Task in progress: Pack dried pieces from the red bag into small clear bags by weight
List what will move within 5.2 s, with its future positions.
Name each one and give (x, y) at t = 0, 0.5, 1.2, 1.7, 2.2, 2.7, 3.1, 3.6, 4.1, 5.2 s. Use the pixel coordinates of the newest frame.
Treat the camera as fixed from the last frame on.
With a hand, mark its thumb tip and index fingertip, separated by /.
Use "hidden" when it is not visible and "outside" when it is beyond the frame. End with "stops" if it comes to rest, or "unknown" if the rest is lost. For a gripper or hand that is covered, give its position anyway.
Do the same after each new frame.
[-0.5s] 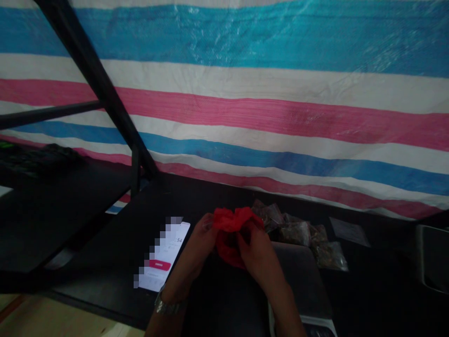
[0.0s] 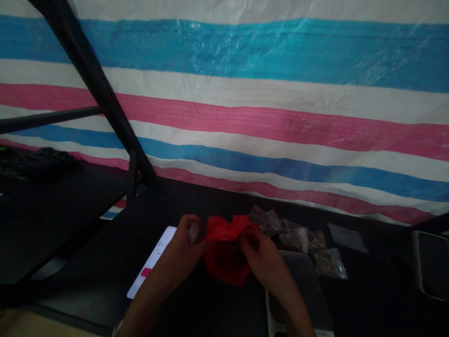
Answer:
red plastic bag: (228, 246) (219, 227) (219, 227) (219, 227) (219, 227) (219, 227) (219, 227) (213, 234) (220, 236) (218, 229)
small clear zip bag: (194, 231) (229, 268) (227, 241) (224, 238) (228, 236) (228, 233) (227, 235) (189, 236) (194, 233) (202, 233)
small clear scoop cup: (250, 241) (246, 238) (244, 236) (240, 236) (238, 232) (235, 227) (234, 231) (238, 237) (244, 242) (230, 238)
left hand: (216, 233)/(202, 222) (233, 297)/(228, 245) (234, 242)/(226, 224) (228, 243)/(227, 227) (224, 238)/(233, 221) (233, 239)/(234, 218) (232, 242)/(237, 219) (202, 230)/(205, 224) (206, 232)/(198, 225) (216, 232)/(212, 226)
right hand: (241, 237)/(235, 237) (242, 234)/(237, 234) (242, 233)/(237, 233) (241, 230)/(237, 232) (236, 231)/(235, 228) (235, 234)/(233, 220) (240, 238)/(229, 234) (247, 242)/(234, 233) (254, 251)/(239, 235) (234, 247)/(227, 234)

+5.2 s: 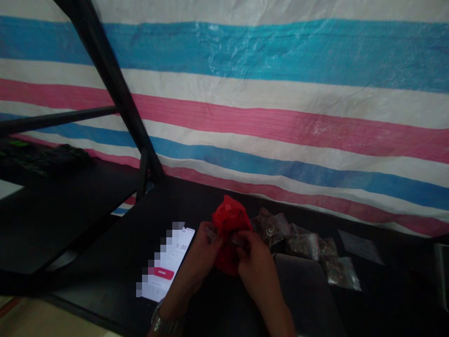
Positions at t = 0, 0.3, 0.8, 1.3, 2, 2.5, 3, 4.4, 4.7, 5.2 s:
red plastic bag: (230, 230) (235, 240) (235, 254) (239, 254) (243, 248) (235, 251) (237, 247) (236, 240) stops
small clear zip bag: (210, 234) (204, 233) (211, 242) (213, 237) (222, 241) (212, 237) (217, 253) (206, 233) stops
small clear scoop cup: (238, 241) (248, 248) hidden hidden hidden hidden (244, 254) hidden hidden (237, 254)
left hand: (225, 233)/(220, 227) (222, 230)/(214, 226) (223, 239)/(215, 232) (222, 241)/(217, 229) (233, 249)/(229, 224) (223, 235)/(216, 216) (225, 249)/(221, 239) (222, 233)/(219, 221) stops
right hand: (243, 250)/(235, 235) (257, 262)/(246, 245) (264, 273)/(247, 254) (267, 276)/(248, 253) (257, 267)/(241, 246) (252, 270)/(239, 249) (250, 261)/(243, 245) (238, 260)/(226, 245) stops

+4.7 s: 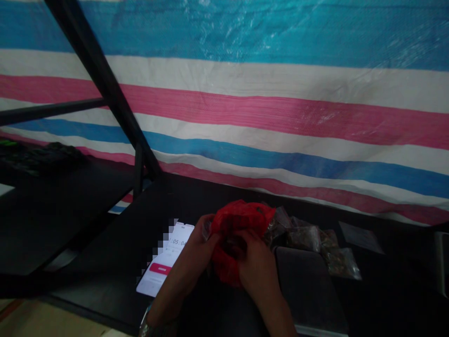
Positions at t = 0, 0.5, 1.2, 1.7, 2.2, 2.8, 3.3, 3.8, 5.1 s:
red plastic bag: (237, 236) (238, 238) (227, 228) (227, 228) (227, 228) (227, 228) (227, 228) (229, 240) (230, 240)
small clear zip bag: (206, 229) (204, 232) (186, 231) (228, 245) (229, 243) (225, 240) (213, 232) (196, 228) (199, 228)
small clear scoop cup: hidden (238, 249) (242, 245) (241, 240) (235, 239) (233, 233) (247, 225) (233, 232) (233, 241)
left hand: (223, 230)/(220, 217) (220, 229)/(218, 216) (211, 226)/(192, 214) (236, 247)/(243, 237) (243, 248)/(245, 238) (241, 244)/(242, 233) (223, 234)/(221, 217) (211, 223)/(204, 222) (212, 236)/(209, 219)
right hand: (238, 250)/(228, 236) (237, 252)/(225, 237) (245, 249)/(235, 236) (246, 247)/(234, 233) (249, 247)/(225, 235) (247, 241)/(230, 228) (254, 233)/(248, 221) (242, 239)/(232, 227) (241, 250)/(227, 234)

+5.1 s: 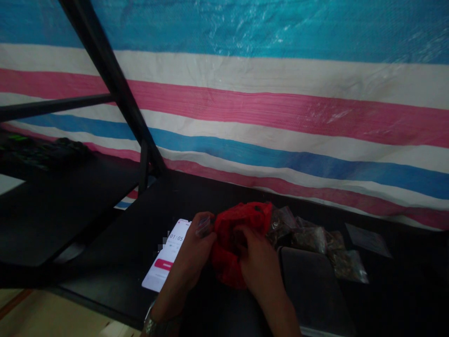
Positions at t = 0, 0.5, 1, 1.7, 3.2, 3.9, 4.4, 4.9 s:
red plastic bag: (236, 239) (237, 237) (251, 231) (251, 231) (237, 244) (237, 244) (236, 241) (234, 238)
small clear zip bag: (204, 226) (204, 224) (226, 232) (194, 235) (220, 234) (218, 232) (215, 230) (212, 228)
small clear scoop cup: (238, 240) (241, 238) (233, 230) (261, 242) (244, 252) (244, 247) (244, 243) (245, 238)
left hand: (217, 234)/(214, 217) (218, 227)/(211, 213) (227, 235)/(237, 230) (205, 224)/(198, 226) (223, 237)/(224, 229) (229, 232)/(226, 226) (231, 230)/(227, 225) (225, 226)/(220, 222)
right hand: (246, 249)/(232, 232) (244, 246)/(232, 230) (247, 247)/(226, 226) (270, 245)/(257, 233) (262, 263)/(245, 249) (255, 262)/(242, 247) (248, 252)/(246, 244) (252, 249)/(243, 235)

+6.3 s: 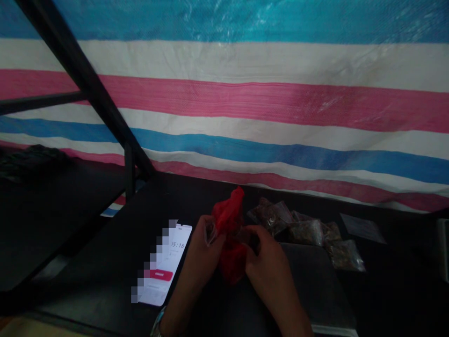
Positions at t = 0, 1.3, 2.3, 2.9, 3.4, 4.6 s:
red plastic bag: (231, 234) (231, 239) (238, 240) stops
small clear zip bag: (210, 231) (205, 232) (217, 233) (229, 240) (228, 237) (193, 246)
left hand: (227, 230)/(222, 225) (221, 224)/(216, 222) (229, 229)/(225, 224) (229, 239)/(238, 226) (238, 236)/(237, 226) (217, 226)/(199, 227)
right hand: (246, 245)/(240, 231) (246, 247)/(237, 230) (252, 242)/(246, 227) (243, 239)/(239, 227) (251, 239)/(239, 229) (280, 247)/(259, 231)

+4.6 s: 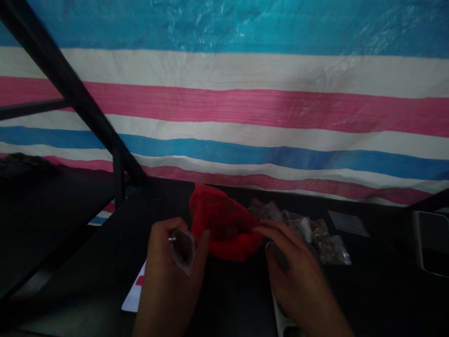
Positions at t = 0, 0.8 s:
small clear zip bag: (182, 250) (309, 284)
left hand: (206, 229)/(189, 231) (237, 229)/(229, 213)
right hand: (269, 246)/(248, 231) (320, 262)/(310, 257)

